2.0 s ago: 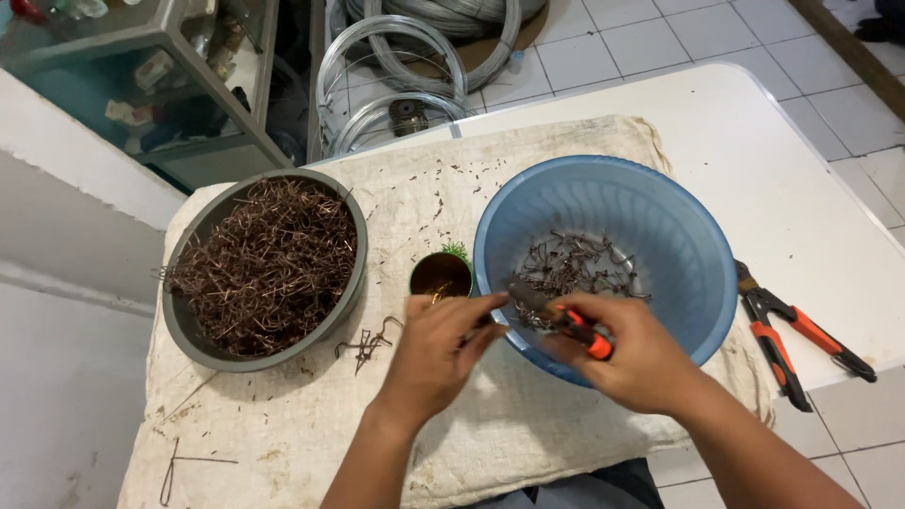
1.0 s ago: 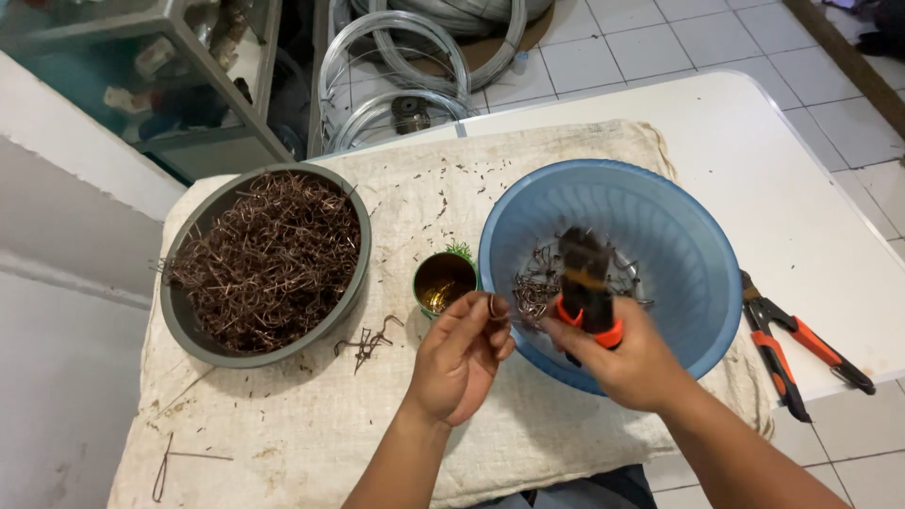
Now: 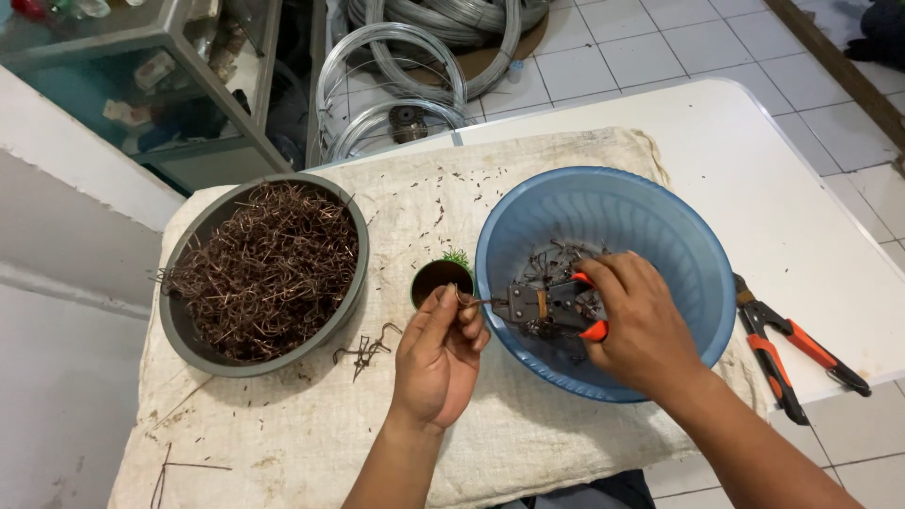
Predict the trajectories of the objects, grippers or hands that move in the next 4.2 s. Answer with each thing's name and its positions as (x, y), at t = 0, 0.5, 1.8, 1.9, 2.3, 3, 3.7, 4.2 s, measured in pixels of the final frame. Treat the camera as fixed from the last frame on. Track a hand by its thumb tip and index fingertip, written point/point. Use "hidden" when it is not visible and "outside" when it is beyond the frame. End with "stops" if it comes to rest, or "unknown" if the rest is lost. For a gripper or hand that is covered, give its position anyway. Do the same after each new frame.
black wire cutters with orange grips and banded head: (563, 307) (548, 315) (544, 319) (548, 319) (565, 318) (590, 308) (572, 306) (573, 312)
bent copper wire piece: (474, 301) (454, 307) (397, 276) (396, 271) hidden hidden hidden hidden
left hand: (452, 295)/(456, 302) (434, 304)/(454, 308) (395, 243)/(438, 266) (399, 237)/(439, 267) (455, 237)/(453, 274) (516, 273)/(501, 267) (384, 338)/(388, 319) (390, 336)/(388, 329)
right hand: (599, 336)/(582, 268) (586, 345)/(567, 290) (561, 352)/(561, 321) (566, 350)/(565, 321) (583, 349)/(584, 325) (600, 340)/(601, 308) (572, 333)/(581, 284) (581, 341)/(583, 289)

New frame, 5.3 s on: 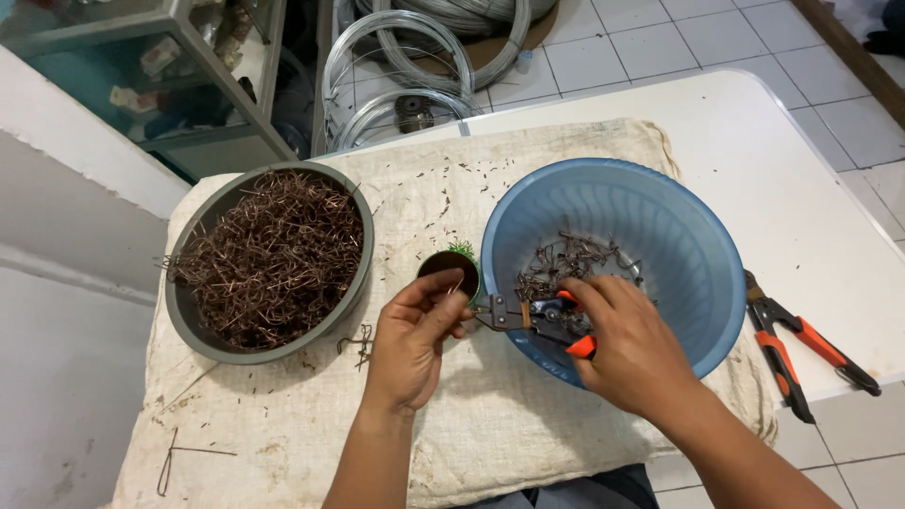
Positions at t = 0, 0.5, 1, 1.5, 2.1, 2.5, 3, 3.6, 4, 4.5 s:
black wire cutters with orange grips and banded head: (544, 318) (540, 314) (540, 312) (515, 321) (566, 298) (603, 289) (585, 304) (553, 307) (560, 310) (538, 325)
bent copper wire piece: (460, 294) (454, 301) (451, 296) (434, 280) (411, 260) hidden hidden hidden hidden hidden
bent copper wire piece: hidden (380, 349) (380, 349) (380, 349) (380, 349) (380, 349) (385, 350) (390, 351) (411, 337) (448, 302)
left hand: (464, 298)/(459, 274) (441, 301)/(436, 289) (443, 304)/(435, 289) (419, 270)/(456, 305) (425, 231)/(475, 236) (563, 305)/(527, 247) (457, 302)/(462, 283) (391, 358)/(389, 349) (409, 329)/(393, 325) (433, 312)/(436, 293)
right hand: (583, 350)/(565, 287) (583, 347)/(560, 275) (591, 339)/(565, 277) (554, 346)/(536, 317) (582, 331)/(576, 303) (599, 313)/(601, 289) (595, 335)/(595, 285) (574, 340)/(567, 283) (586, 348)/(575, 289) (574, 360)/(553, 297)

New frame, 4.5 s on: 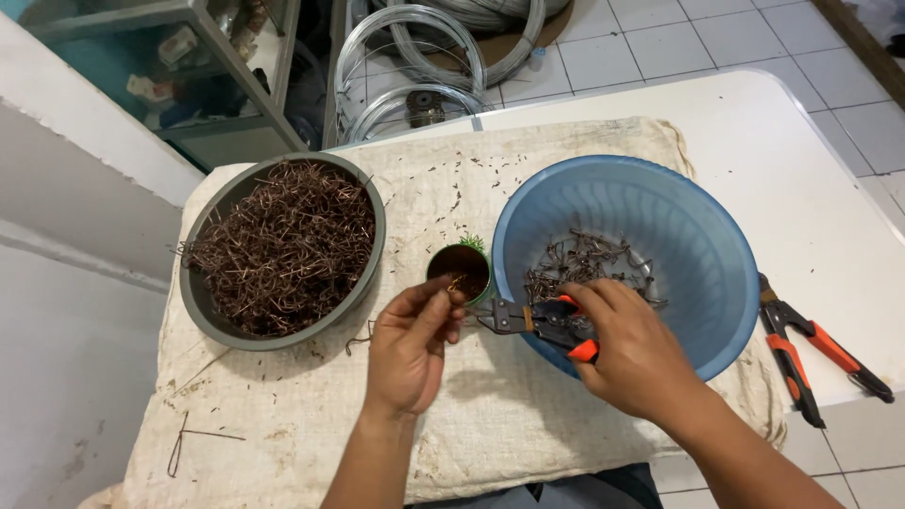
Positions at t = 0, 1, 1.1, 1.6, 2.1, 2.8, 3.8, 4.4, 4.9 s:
black wire cutters with orange grips and banded head: (547, 321) (546, 311) (539, 312) (529, 313) (588, 299) (599, 295) (509, 303) (526, 302) (528, 307)
bent copper wire piece: (460, 294) (455, 295) (451, 294) (426, 282) hidden hidden hidden hidden hidden
bent copper wire piece: hidden (374, 338) (374, 338) (374, 338) (374, 338) (399, 334) (418, 319) (406, 307) (423, 299)
left hand: (444, 304)/(447, 285) (451, 312)/(433, 291) (438, 305)/(447, 278) (421, 250)/(464, 284) (483, 235)/(499, 247) (408, 336)/(408, 328) (407, 334)/(407, 324) (401, 314)/(401, 305) (405, 307)/(409, 278)
right hand: (582, 357)/(563, 293) (599, 336)/(573, 287) (573, 337)/(557, 296) (564, 341)/(555, 322) (602, 335)/(599, 304) (600, 321)/(607, 274) (559, 332)/(535, 272) (585, 326)/(548, 267) (575, 340)/(548, 275)

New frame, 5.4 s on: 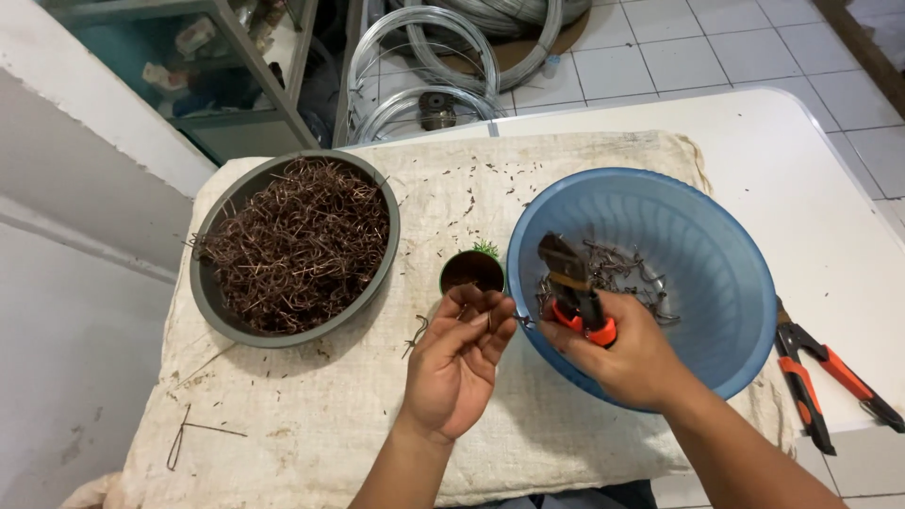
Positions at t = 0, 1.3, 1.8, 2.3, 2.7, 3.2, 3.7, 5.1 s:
black wire cutters with orange grips and banded head: (575, 293) (566, 301) (557, 302) (540, 306) (534, 310) (583, 296) (589, 301) (547, 315)
bent copper wire piece: (502, 320) (474, 294) (472, 295) (443, 287) (432, 279) (450, 263) hidden hidden
bent copper wire piece: (416, 335) (416, 335) (416, 335) (416, 335) (416, 335) (416, 335) (416, 335) (455, 299)
left hand: (481, 320)/(481, 292) (445, 273)/(455, 256) (449, 278)/(456, 269) (451, 289)/(484, 254) (437, 249)/(474, 276) (471, 237)/(494, 233) (530, 285)/(523, 232) (447, 292)/(449, 279)
right hand: (547, 328)/(553, 333) (597, 337)/(580, 274) (585, 330)/(570, 266) (570, 332)/(554, 298) (559, 334)/(565, 323) (586, 326)/(592, 311) (584, 326)/(598, 290) (575, 354)/(566, 289)

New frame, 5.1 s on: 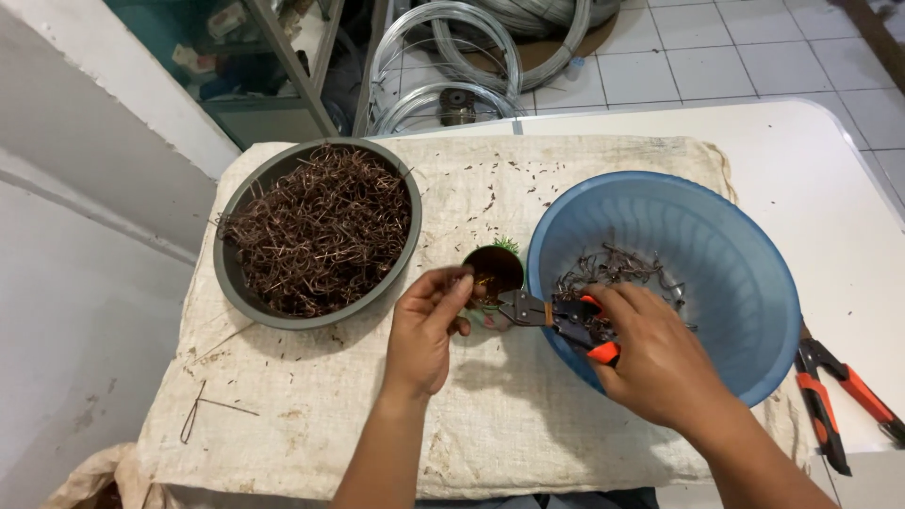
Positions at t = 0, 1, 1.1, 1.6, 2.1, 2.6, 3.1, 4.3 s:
black wire cutters with orange grips and banded head: (566, 317) (569, 313) (562, 312) (563, 311) (598, 307) (615, 310) (614, 306) (499, 270)
bent copper wire piece: (478, 294) (488, 292) (478, 291) (457, 259) (499, 259) hidden hidden hidden
left hand: (469, 287)/(471, 274) (502, 293)/(491, 274) (482, 278)/(505, 272) (457, 242)/(493, 261) (505, 244)/(525, 246) (544, 275)/(548, 233) (513, 274)/(519, 261) (371, 262)/(364, 231)
right hand: (592, 357)/(586, 291) (609, 343)/(593, 308) (599, 344)/(588, 322) (588, 349)/(583, 318) (614, 342)/(608, 312) (611, 335)/(622, 328) (611, 332)/(627, 329) (538, 302)/(523, 243)

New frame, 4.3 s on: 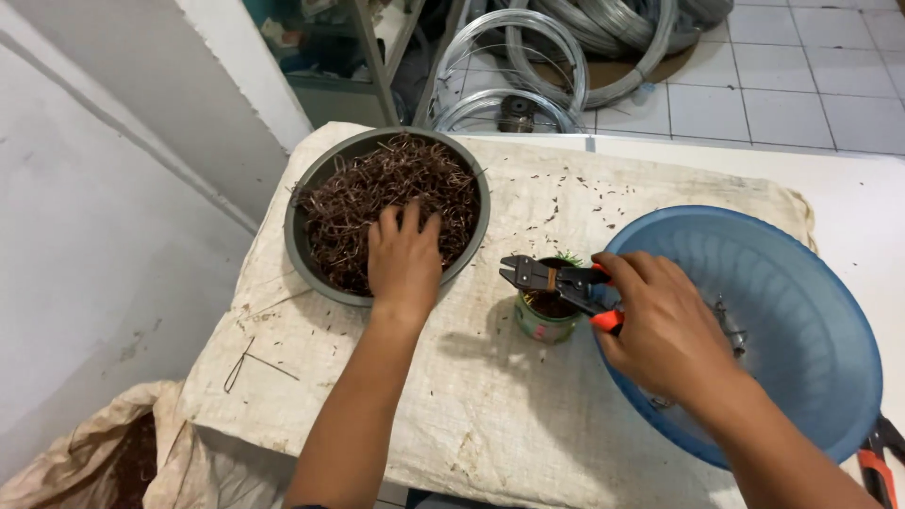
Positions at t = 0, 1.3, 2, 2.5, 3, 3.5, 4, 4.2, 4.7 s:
black wire cutters with orange grips and banded head: (570, 284) (595, 286) (598, 289) (613, 300) (620, 312) (615, 314) (594, 315) (598, 316) (613, 322)
handful of tangled copper wire scraps: hidden hidden (409, 218) (477, 266) (485, 324) (469, 327) stops
left hand: (433, 253)/(433, 222) (428, 245)/(429, 206) (426, 227)/(433, 184) (458, 265)/(494, 228) (477, 338)/(494, 301) (461, 297)/(411, 249) (451, 286)/(433, 260) (436, 278)/(430, 258) (444, 284)/(435, 271)
right hand: (606, 323)/(599, 262) (621, 334)/(623, 266) (622, 331)/(620, 266) (635, 347)/(636, 276) (638, 355)/(645, 288) (647, 365)/(639, 291) (621, 353)/(616, 291) (624, 357)/(617, 293) (638, 369)/(632, 296)

